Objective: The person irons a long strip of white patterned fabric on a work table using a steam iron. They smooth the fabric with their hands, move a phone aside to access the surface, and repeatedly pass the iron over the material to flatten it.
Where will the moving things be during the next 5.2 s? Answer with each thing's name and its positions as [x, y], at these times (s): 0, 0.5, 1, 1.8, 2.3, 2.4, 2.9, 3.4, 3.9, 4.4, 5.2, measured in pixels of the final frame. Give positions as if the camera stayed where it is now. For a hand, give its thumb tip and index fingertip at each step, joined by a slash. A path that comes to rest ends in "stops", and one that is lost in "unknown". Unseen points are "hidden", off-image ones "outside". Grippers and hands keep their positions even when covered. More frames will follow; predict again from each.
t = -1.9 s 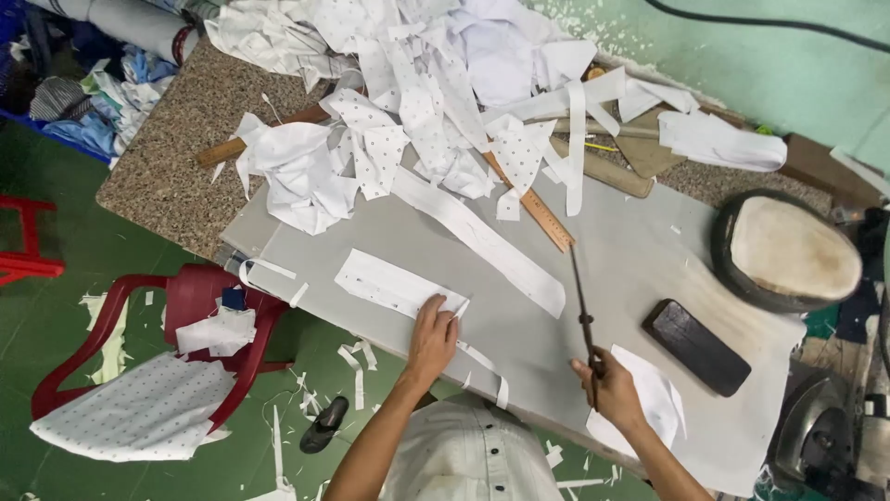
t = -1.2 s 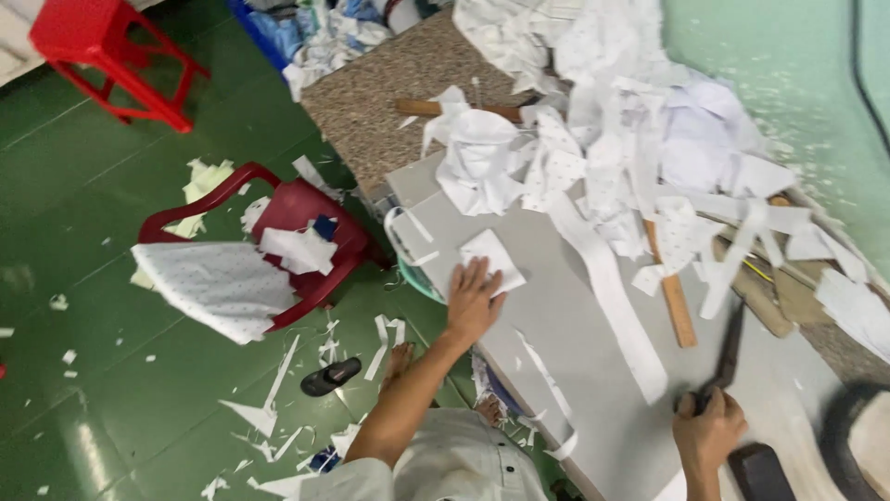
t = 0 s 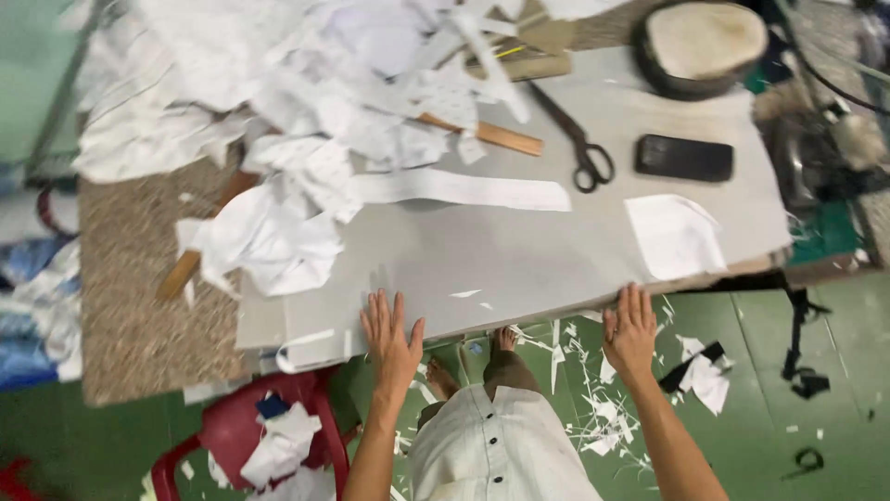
long white fabric strip: [462, 189] [462, 189] [462, 189] [462, 189] [453, 192] [468, 198] [438, 218] [548, 205] [525, 257] [509, 262] [509, 262]
white fabric offcut: [674, 235] [658, 238] [547, 265] [341, 241] [302, 240] [302, 240] hidden hidden hidden hidden hidden
black phone-like block: [684, 157] [684, 157] [695, 152] [653, 113] stops
left hand: [422, 319]/[400, 294] [566, 255]/[546, 226] [541, 272]/[535, 253] [333, 250]/[308, 246] [438, 199]/[432, 184] [460, 192]/[456, 179] [503, 209]/[481, 192] [690, 149]/[667, 138] [586, 230]/[553, 229] [753, 238]/[744, 208] [602, 247]/[568, 226]
right hand: [605, 310]/[621, 287] [677, 230]/[713, 225] [657, 171]/[662, 149] [554, 180]/[556, 155] [521, 183]/[533, 156] [504, 228]/[511, 198] [786, 201]/[825, 183] [874, 164]/[876, 149] [775, 220]/[786, 215] [807, 322]/[798, 325] [814, 132]/[821, 132]

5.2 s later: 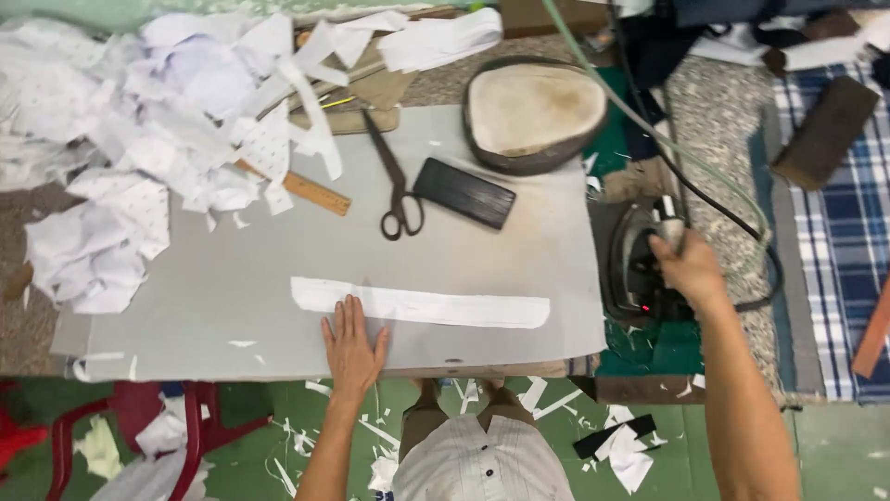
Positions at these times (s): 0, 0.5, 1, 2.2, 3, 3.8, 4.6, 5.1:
long white fabric strip: [420, 308] [420, 308] [420, 308] [420, 308] [420, 308] [420, 308] [330, 324] [321, 318]
steam iron: [648, 259] [584, 310] [310, 326] [288, 329] [473, 315] [526, 304] stops
left hand: [386, 328]/[357, 299] [291, 350]/[265, 321] [146, 361]/[116, 347] [147, 345]/[123, 333] [362, 372]/[359, 354] [443, 341]/[432, 324] [426, 342]/[440, 313] [433, 343]/[432, 327]
right hand: [653, 238]/[677, 236] [569, 288]/[601, 267] [276, 334]/[295, 308] [232, 339]/[261, 320] [438, 335]/[456, 316] [567, 335]/[528, 308] [534, 342]/[518, 304] [462, 363]/[455, 343]

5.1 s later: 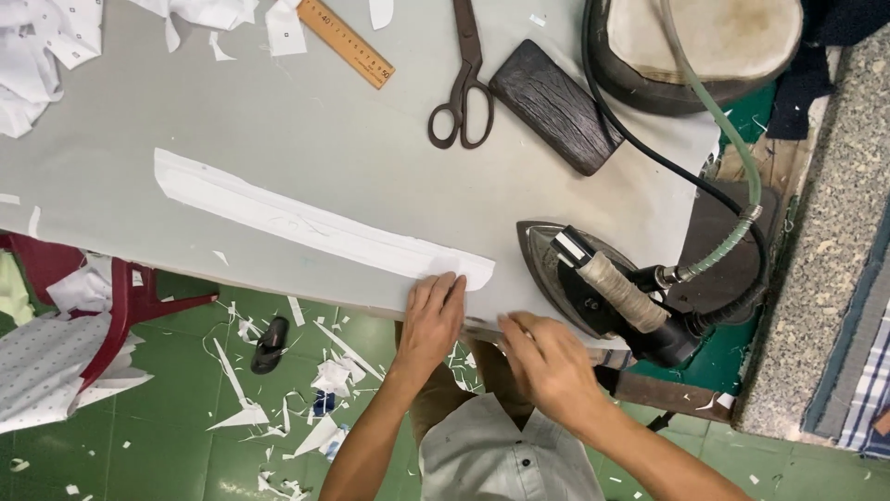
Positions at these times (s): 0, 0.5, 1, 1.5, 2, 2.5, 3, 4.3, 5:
steam iron: [604, 288] [604, 288] [604, 288] [596, 287] [565, 294] [562, 292] [565, 291] [542, 268] [543, 272]
left hand: [457, 297]/[462, 278] [456, 292]/[464, 276] [466, 293]/[477, 274] [476, 307]/[473, 283] [476, 306]/[478, 281] [476, 307]/[477, 282] [457, 282]/[448, 280] [461, 296]/[458, 272] [289, 309]/[270, 299]
right hand: [504, 341]/[503, 317] [493, 291]/[480, 268] [524, 328]/[520, 308] [630, 335]/[636, 283] [540, 290]/[566, 252] [530, 306]/[550, 283] [539, 314]/[554, 287] [507, 286]/[531, 258] [517, 294]/[535, 267]

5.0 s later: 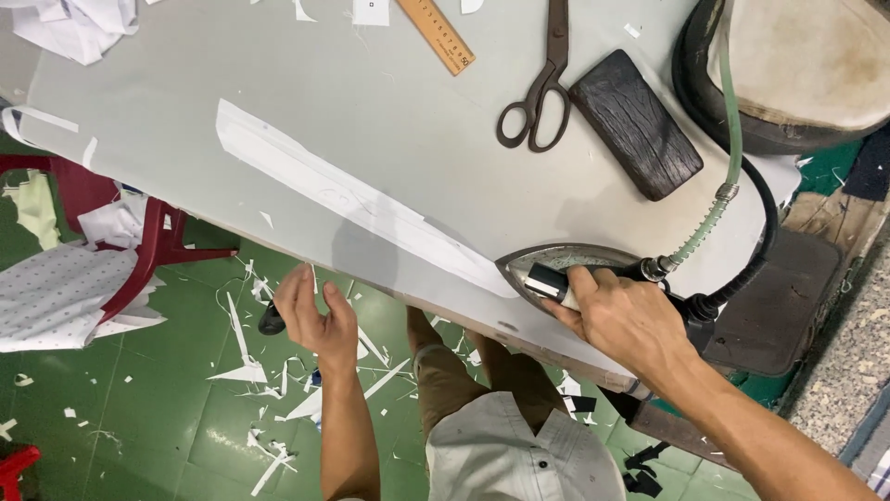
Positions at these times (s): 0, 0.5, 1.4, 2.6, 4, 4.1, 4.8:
steam iron: [587, 288] [588, 292] [589, 290] [547, 266] [520, 254] [520, 253] [481, 232]
left hand: [326, 282]/[309, 268] [401, 273]/[396, 260] [457, 248]/[471, 225] [472, 301]/[464, 259] [387, 212]/[400, 195] [384, 219]/[399, 204] [393, 253]/[386, 227]
right hand: [557, 306]/[579, 282] [553, 307]/[564, 264] [560, 311]/[565, 266] [515, 286]/[532, 254] [488, 274]/[506, 242] [486, 276]/[506, 242] [444, 252]/[469, 230]

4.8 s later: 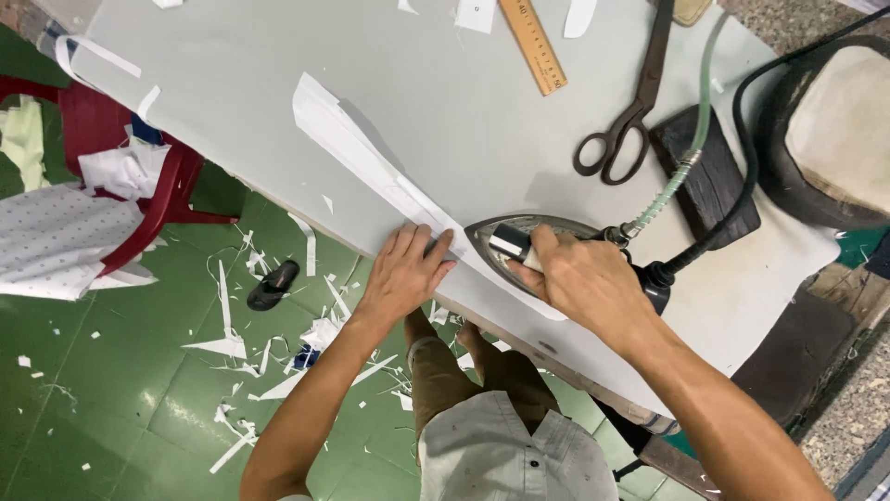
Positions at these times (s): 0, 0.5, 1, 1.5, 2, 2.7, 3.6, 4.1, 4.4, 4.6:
black phone-like block: [705, 177] [705, 177] [686, 184] [323, 5] [236, 3] stops
steam iron: [556, 257] [569, 266] [562, 262] [566, 260] [552, 268] [551, 266] [531, 239] stops
left hand: [452, 260]/[449, 234] [613, 148]/[615, 152] [633, 186]/[686, 165] [311, 53]/outside [395, 238]/[400, 221] [438, 229]/[453, 210] [442, 256]/[443, 230] unknown
right hand: [520, 271]/[545, 253] [504, 277]/[532, 255] [499, 281]/[522, 250] [517, 280]/[529, 255] [522, 284]/[523, 242] [524, 282]/[524, 237] [491, 254]/[514, 227] stops

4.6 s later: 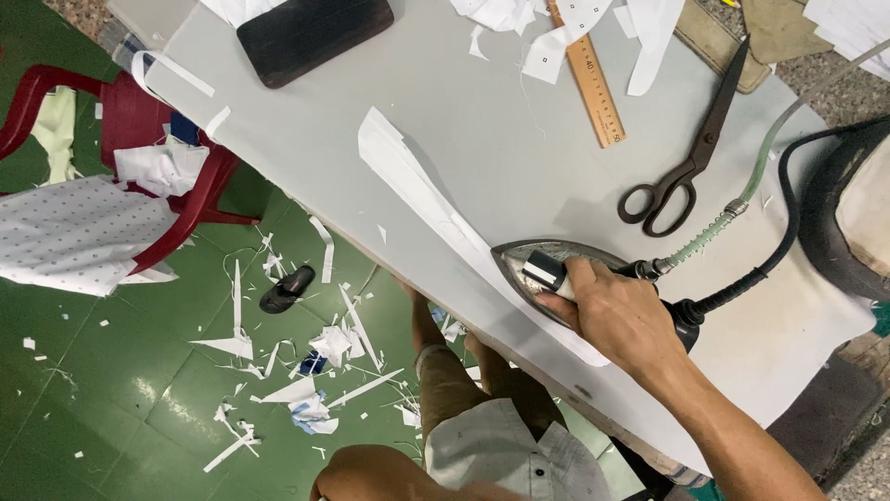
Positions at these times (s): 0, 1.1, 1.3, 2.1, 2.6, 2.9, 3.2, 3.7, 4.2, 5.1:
long white fabric strip: [473, 252] [469, 249] [466, 249] [467, 248] [466, 240] [465, 235] [456, 232] [438, 205] stops
black phone-like block: [314, 32] [314, 32] [314, 32] [314, 32] [314, 32] [314, 32] [314, 32] [315, 15] outside outside
steam iron: [587, 285] [560, 262] [558, 262] [560, 263] [559, 260] [557, 251] [537, 241] stops
left hand: outside [468, 270]/[470, 246] [462, 266]/[463, 249] [408, 215]/[403, 215] [459, 248]/[462, 219] [460, 263]/[457, 227] [458, 263]/[453, 228] [336, 72]/[311, 25] [371, 63]/outside [416, 318]/[407, 292]
right hand: [546, 298]/[572, 271] [516, 272]/[548, 248] [518, 274]/[544, 253] [514, 282]/[543, 251] [516, 279]/[538, 247] [518, 261]/[543, 232] [505, 250]/[526, 233] [481, 252]/[519, 226] [476, 257]/[515, 229] [496, 268]/[518, 212]

